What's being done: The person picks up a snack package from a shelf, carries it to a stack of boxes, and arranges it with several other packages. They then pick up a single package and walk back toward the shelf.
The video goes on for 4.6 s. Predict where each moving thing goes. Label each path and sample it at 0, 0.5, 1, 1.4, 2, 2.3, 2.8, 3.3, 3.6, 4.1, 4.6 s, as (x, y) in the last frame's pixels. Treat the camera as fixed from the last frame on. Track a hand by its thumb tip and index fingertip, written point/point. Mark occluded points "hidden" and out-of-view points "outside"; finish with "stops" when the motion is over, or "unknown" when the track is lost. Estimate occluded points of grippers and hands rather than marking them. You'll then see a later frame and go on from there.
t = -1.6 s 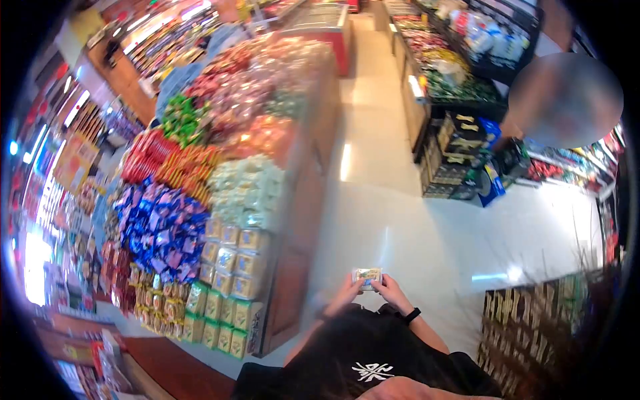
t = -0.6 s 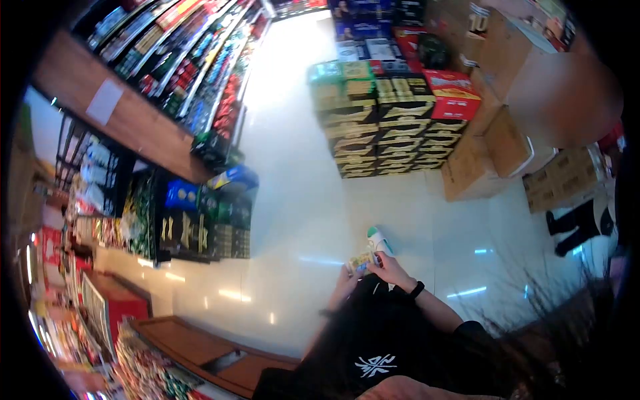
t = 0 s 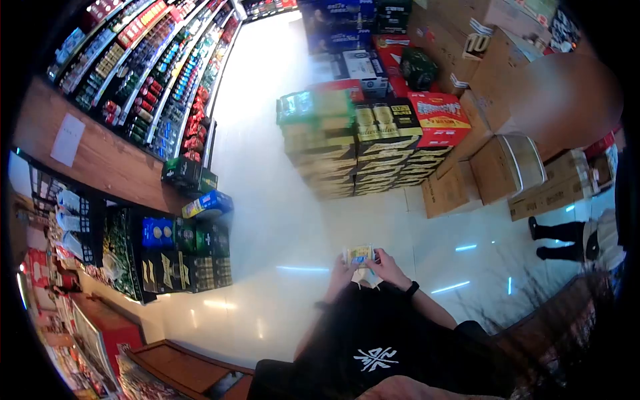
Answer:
gold and blue snack packet: (358, 257) (357, 211) (363, 141) (379, 106) (367, 97) (369, 98) (387, 100) (383, 101) (382, 101) (377, 102) hidden
left hand: (355, 262)/(347, 255) (355, 220)/(346, 213) (362, 160)/(354, 151) (379, 118)/(366, 108) (381, 114)/(362, 104) (377, 112)/(363, 101) (384, 115)/(369, 102) (384, 117)/(370, 103) (387, 120)/(377, 105) (361, 168)/(351, 166) (353, 258)/(342, 258)
right hand: (366, 263)/(373, 253) (364, 218)/(368, 212) (370, 150)/(372, 146) (383, 118)/(386, 118) (371, 106)/(375, 106) (374, 108)/(377, 108) (392, 103)/(394, 106) (387, 104)/(393, 104) (387, 104)/(393, 104) (373, 130)/(378, 122) (351, 255)/(347, 256)

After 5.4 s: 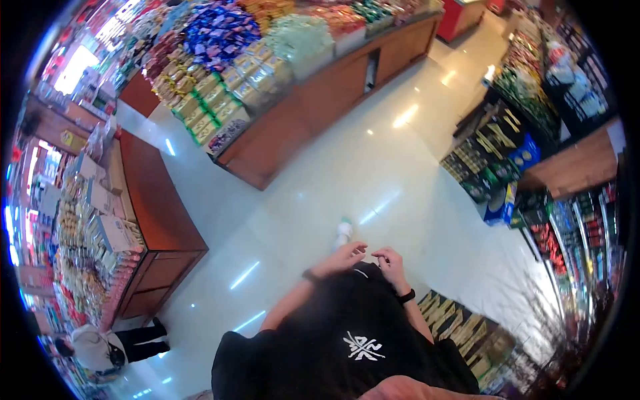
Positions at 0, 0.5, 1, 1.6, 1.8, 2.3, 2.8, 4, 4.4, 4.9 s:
left hand: (364, 256)/(366, 248) (324, 186)/(322, 179) (289, 161)/(289, 155) (220, 113)/(222, 112) (211, 113)/(211, 113) (208, 107)/(209, 109) (206, 108)/(208, 108) (200, 102)/(202, 104) (202, 106)/(203, 113) (207, 113)/(208, 115)
right hand: (378, 256)/(375, 253) (335, 179)/(333, 177) (302, 170)/(301, 166) (235, 115)/(238, 114) (216, 107)/(219, 106) (211, 95)/(212, 98) (210, 94)/(210, 98) (208, 91)/(208, 95) (213, 100)/(217, 105) (215, 106)/(222, 107)

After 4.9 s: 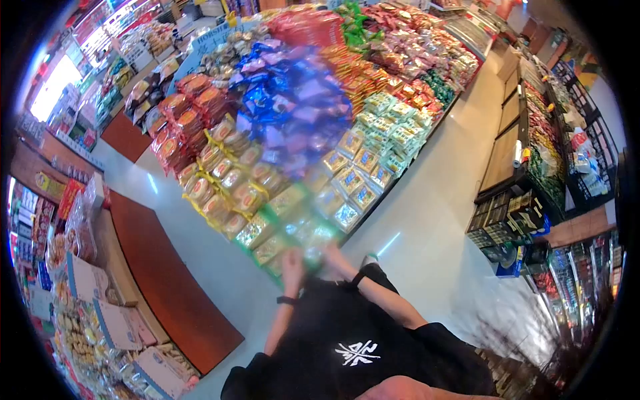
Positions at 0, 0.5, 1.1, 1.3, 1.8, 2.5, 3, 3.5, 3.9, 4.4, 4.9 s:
green-edged cracker pack: (312, 250) (340, 267) (438, 311) (445, 324) (456, 359) (481, 380) (496, 388) (504, 396) (512, 398) (516, 392) (518, 389)
left hand: (298, 251)/(295, 248) (351, 271)/(335, 260) (447, 314)/(442, 304) (456, 331)/(454, 319) (473, 366)/(474, 360) (490, 380)/(496, 374) (507, 387)/(507, 383) (514, 397)/(516, 392) stops
right hand: (314, 244)/(317, 241) (348, 282)/(339, 271) (453, 327)/(454, 318) (458, 337)/(459, 332) (460, 368)/(460, 371) (489, 389)/(488, 392) (506, 397)/(504, 397) outside outside (525, 396)/(525, 395) (526, 394)/(527, 393)

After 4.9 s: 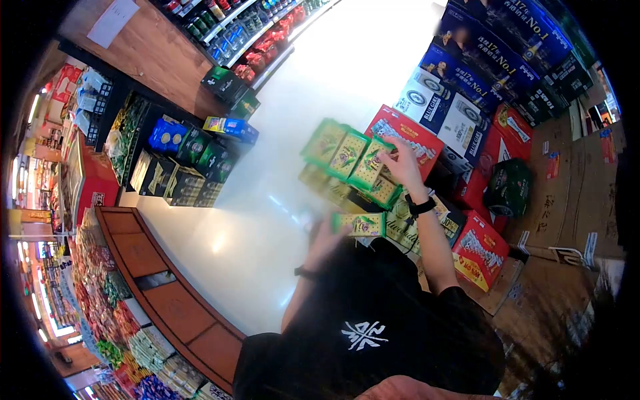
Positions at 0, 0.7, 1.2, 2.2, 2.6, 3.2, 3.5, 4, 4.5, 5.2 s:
green-edged cracker pack: (360, 224) (361, 228) (362, 220) (394, 187) (390, 182) stops
green-edged cracker pack: hidden hidden hidden (364, 232) (367, 231) (356, 208) (356, 189) (344, 150) (342, 138) (339, 140)
left hand: (351, 225)/(344, 213) (351, 226)/(347, 213) (355, 220)/(348, 206) (354, 226)/(352, 215) (356, 226)/(353, 213) (339, 210)/(336, 190) (337, 186)/(333, 163) (326, 144)/(321, 122) (330, 136)/(327, 119) (312, 149)/(305, 140)
right hand: (380, 154)/(385, 138) (379, 174)/(386, 156) (376, 233)/(373, 205) (410, 196)/(398, 168) (407, 182)/(401, 150) (395, 196)/(399, 164) (363, 204)/(367, 176) (345, 164)/(353, 141) (345, 150)/(351, 131) (339, 191)/(341, 179)

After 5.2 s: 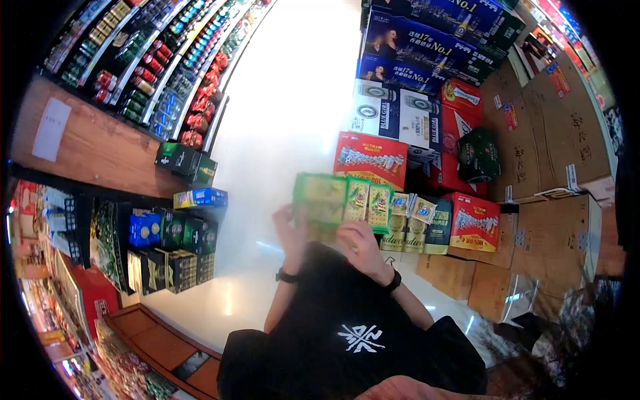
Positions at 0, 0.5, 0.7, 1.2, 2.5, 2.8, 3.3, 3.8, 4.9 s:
left hand: (300, 211)/(290, 205) (321, 275)/(318, 272) (328, 294)/(324, 289) (315, 382)/(309, 378) outside outside outside outside outside
right hand: (342, 242)/(340, 232) (344, 295)/(338, 291) (344, 311)/(335, 309) (322, 381)/(319, 379) outside outside outside outside outside

